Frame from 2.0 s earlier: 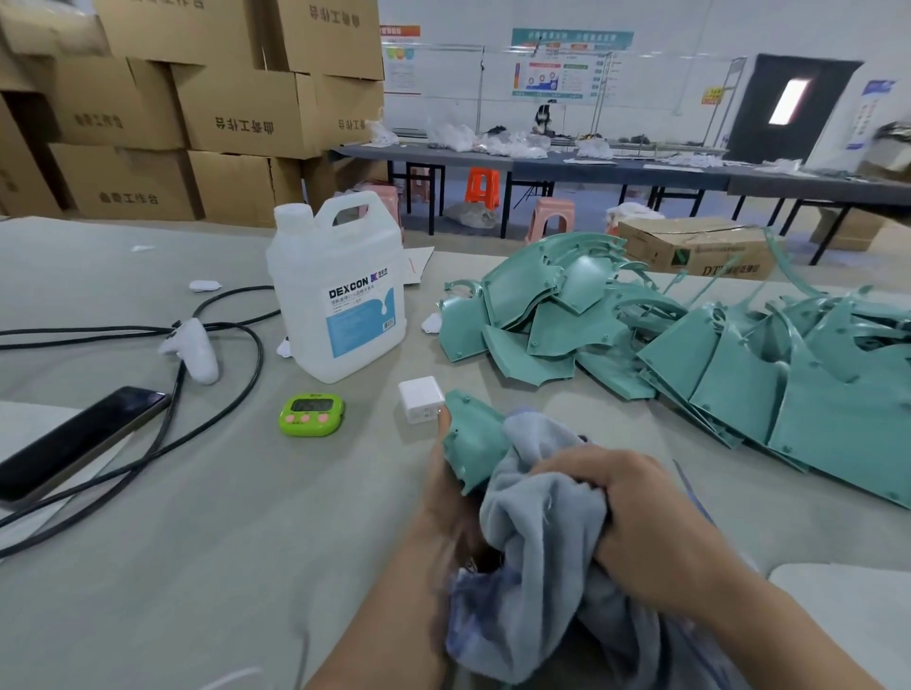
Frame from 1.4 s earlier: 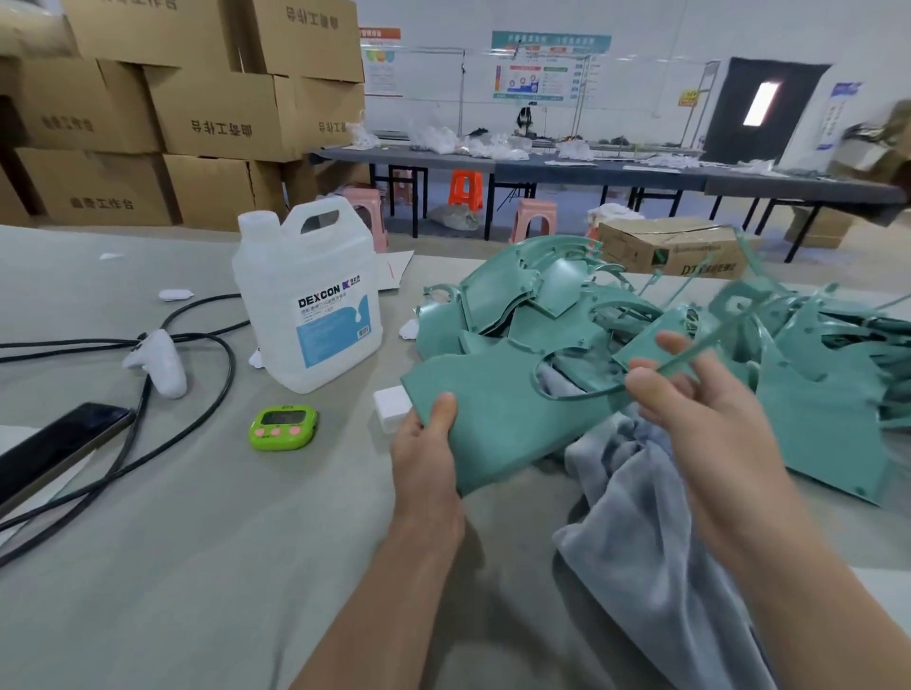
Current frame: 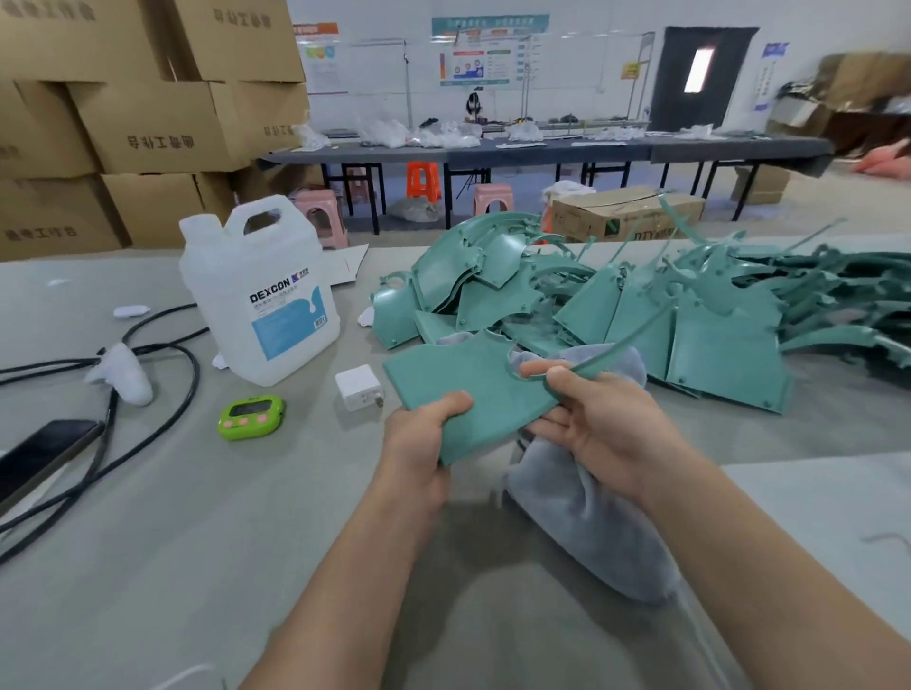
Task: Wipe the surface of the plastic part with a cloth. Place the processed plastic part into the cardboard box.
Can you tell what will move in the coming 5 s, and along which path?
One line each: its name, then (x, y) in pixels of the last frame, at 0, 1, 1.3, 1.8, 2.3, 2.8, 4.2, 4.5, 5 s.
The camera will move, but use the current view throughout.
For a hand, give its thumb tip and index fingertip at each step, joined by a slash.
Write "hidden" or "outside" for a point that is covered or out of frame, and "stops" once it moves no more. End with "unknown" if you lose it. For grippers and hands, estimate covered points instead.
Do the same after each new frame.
green plastic part: (726, 350) (726, 350) (726, 350) (726, 350) (726, 350) (726, 350) (547, 374) (455, 429) (441, 439)
grey-blue cloth: (591, 498) (591, 498) (591, 498) (591, 498) (591, 498) (591, 498) (591, 498) (591, 498) (642, 312)
left hand: (472, 400)/(466, 380) outside outside outside outside (491, 368)/(467, 338) (454, 361)/(473, 350) (402, 377)/(417, 376) (420, 377)/(436, 374)
right hand: (548, 374)/(522, 376) outside unknown

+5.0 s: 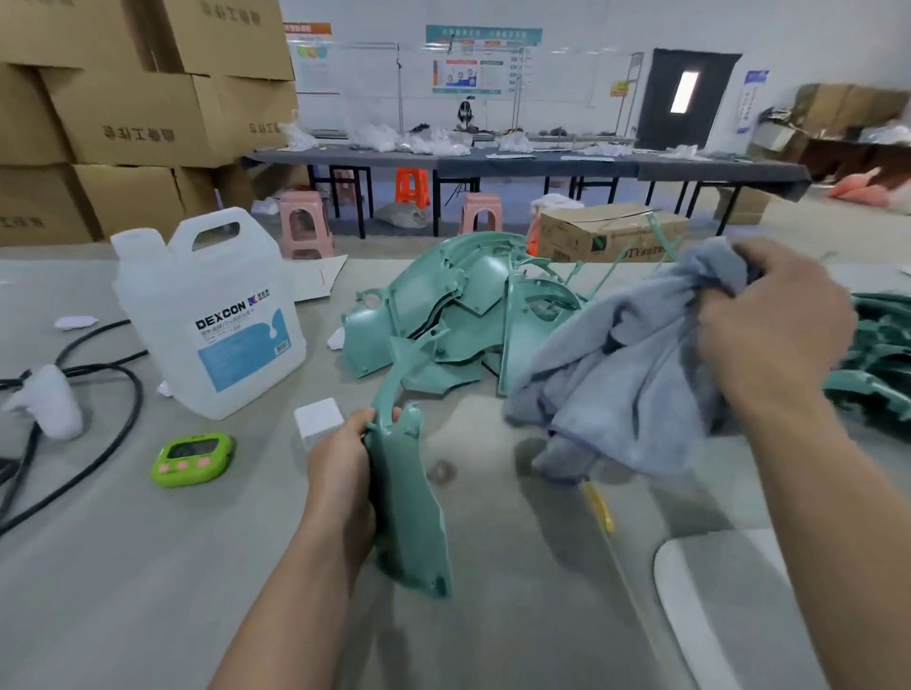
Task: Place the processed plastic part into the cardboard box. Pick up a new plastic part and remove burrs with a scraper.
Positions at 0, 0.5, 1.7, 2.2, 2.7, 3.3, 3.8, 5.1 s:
green plastic part: (407, 498) (421, 525) (383, 383) (464, 464) (509, 455) (447, 439) (470, 434) (438, 462)
grey-blue cloth: (641, 370) (723, 428) stops
yellow-handled scraper: (595, 501) hidden (643, 476) (601, 422) (653, 405) (519, 480) (591, 433) (671, 399)
left hand: (387, 421)/(405, 422) (391, 401)/(387, 412) (381, 407)/(371, 410) (478, 524)/(490, 510) (439, 429)/(458, 458) (426, 441)/(424, 443) (438, 445)/(440, 449) (393, 462)/(396, 462)
right hand: (717, 283)/(722, 250) (610, 494)/(624, 500) (652, 504)/(682, 524) (580, 442)/(572, 453) (627, 417)/(615, 411) (530, 502)/(532, 521) (592, 445)/(591, 473) (670, 416)/(663, 430)

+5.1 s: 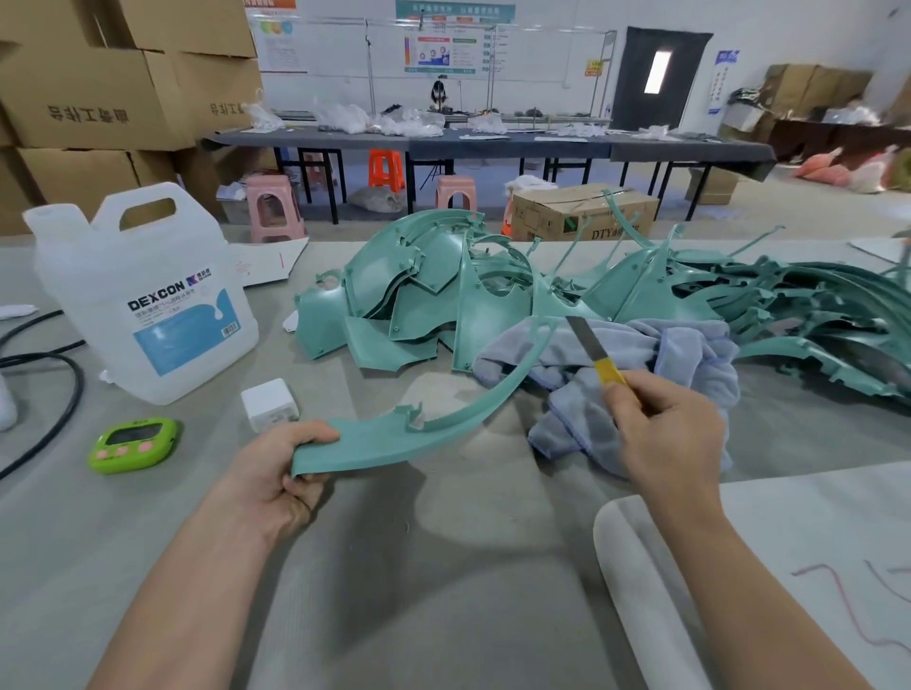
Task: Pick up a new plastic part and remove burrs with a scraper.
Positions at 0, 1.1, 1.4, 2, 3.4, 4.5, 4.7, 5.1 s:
green plastic part: (387, 438) (387, 430) (362, 397) (409, 387) (422, 397) (428, 403) (431, 404) (438, 405)
yellow-handled scraper: (602, 364) (500, 424) (610, 367) (512, 410) (512, 401) (486, 396) (504, 404) (509, 390)
left hand: (339, 439)/(341, 439) (346, 430)/(336, 430) (335, 406)/(331, 396) (397, 404)/(395, 383) (410, 413)/(405, 412) (421, 421)/(398, 459) stops
right hand: (610, 383)/(601, 396) (519, 431)/(514, 436) (613, 386)/(611, 417) (526, 425)/(538, 457) (506, 423)/(490, 437) (477, 426)/(474, 456) (496, 432)/(500, 458) (506, 417)/(515, 452)

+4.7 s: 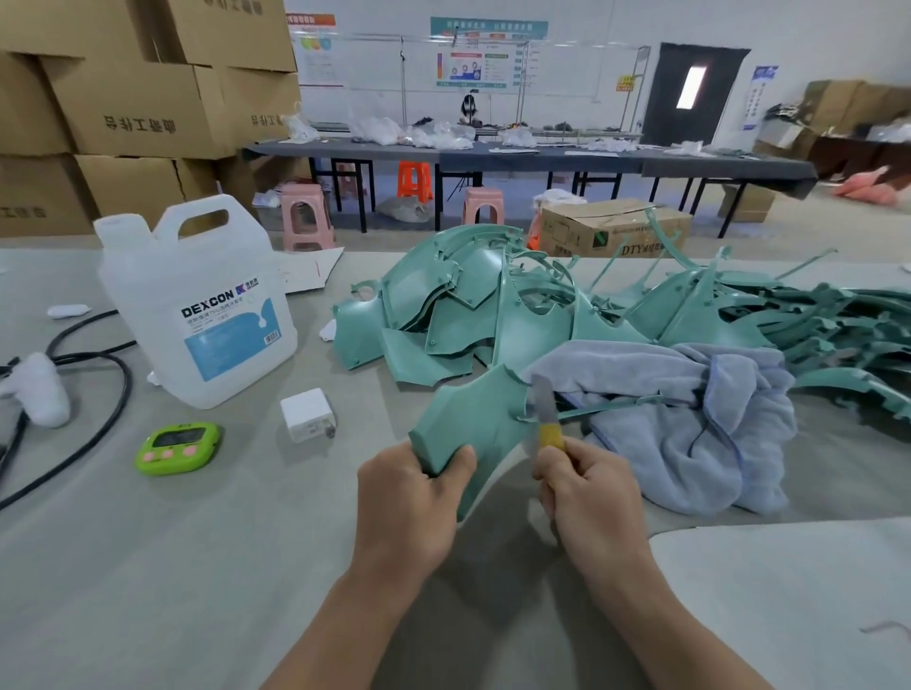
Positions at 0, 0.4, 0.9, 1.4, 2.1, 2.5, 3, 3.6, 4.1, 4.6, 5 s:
green plastic part: (474, 423) (481, 424) (482, 420) (478, 427) (473, 424) (481, 417) (474, 423) (480, 426) (430, 415) (425, 447) (450, 409)
yellow-handled scraper: (549, 427) (554, 412) (553, 408) (543, 420) (531, 431) (496, 465) (532, 422) (550, 412) (574, 414) (521, 460) (476, 471)
left hand: (465, 442)/(440, 479) (470, 443)/(441, 482) (466, 443)/(465, 433) (464, 444)/(472, 424) (464, 446)/(466, 443) (462, 446)/(464, 451) (462, 446)/(474, 468) (464, 447)/(468, 426) (406, 420)/(407, 415) (398, 420)/(415, 418) (439, 418)/(451, 389)
right hand: (540, 455)/(544, 482) (550, 440)/(560, 477) (553, 431)/(563, 473) (553, 443)/(572, 488) (534, 458)/(559, 497) (507, 487)/(549, 520) (539, 454)/(563, 490) (559, 432)/(577, 476) (568, 437)/(571, 473) (541, 478)/(556, 516) (485, 474)/(507, 487)

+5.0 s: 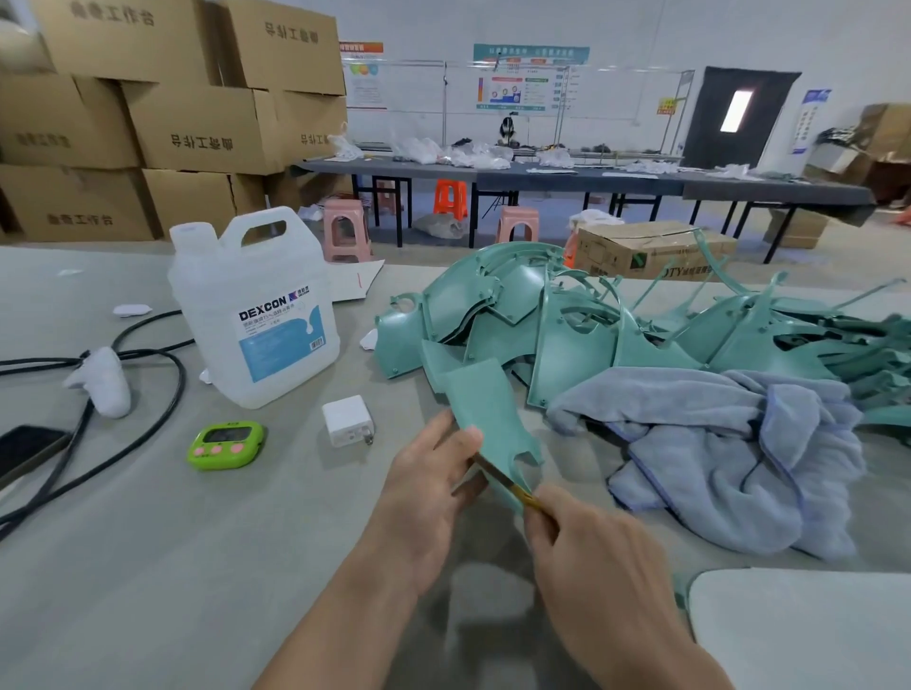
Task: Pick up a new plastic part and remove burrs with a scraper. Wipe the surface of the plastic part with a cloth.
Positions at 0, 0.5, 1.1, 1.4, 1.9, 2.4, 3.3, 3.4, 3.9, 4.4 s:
green plastic part: (491, 424) (484, 434) (480, 361) (529, 443) (493, 411) (497, 408) (460, 429) (463, 435) (446, 521) (433, 501)
grey-blue cloth: (729, 448) (729, 448) (729, 448) (729, 448) (729, 448) (729, 448) (717, 439) (704, 433) (558, 453) (566, 455)
yellow-handled scraper: (515, 489) (603, 446) (649, 433) (630, 435) (556, 471) (570, 457) (568, 534) (568, 534) hidden hidden
left hand: (480, 432)/(493, 403) (460, 448)/(471, 429) (407, 395)/(448, 350) (490, 468)/(523, 446) (447, 444)/(481, 417) (453, 441)/(487, 413) (419, 435)/(425, 430) (423, 434)/(429, 427) (423, 432)/(463, 446) (400, 434)/(443, 439)
right hand: (526, 493)/(547, 508) (610, 468)/(605, 505) (641, 459)/(619, 479) (623, 458)/(604, 489) (562, 493)/(576, 531) (575, 481)/(594, 520) (685, 455)/(708, 440) (707, 432)/(717, 420) (437, 459)/(454, 422) (454, 416)/(467, 421)

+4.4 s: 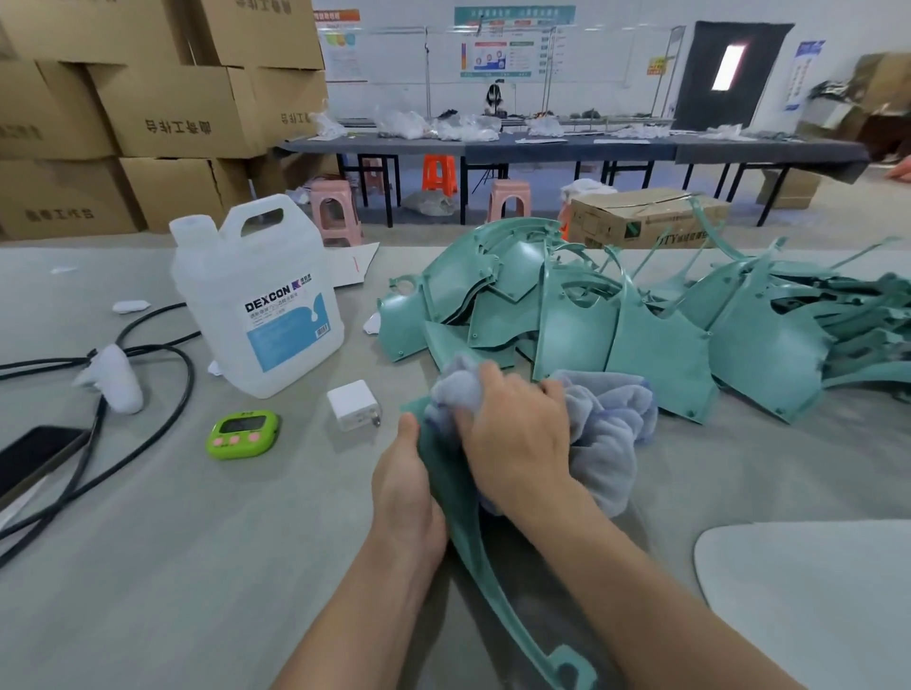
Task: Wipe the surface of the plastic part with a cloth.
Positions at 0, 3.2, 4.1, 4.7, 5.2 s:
green plastic part: (448, 477) (344, 479) (447, 403) (526, 427) outside
grey-blue cloth: (576, 427) (542, 555) (660, 445) stops
left hand: (413, 415)/(455, 418) (366, 392)/(398, 391) (406, 379)/(399, 392) (470, 416)/(481, 429) (878, 660)/(910, 665)
right hand: (464, 395)/(477, 400) (573, 593)/(500, 549) (500, 537)/(486, 461) (621, 494)/(625, 481) outside

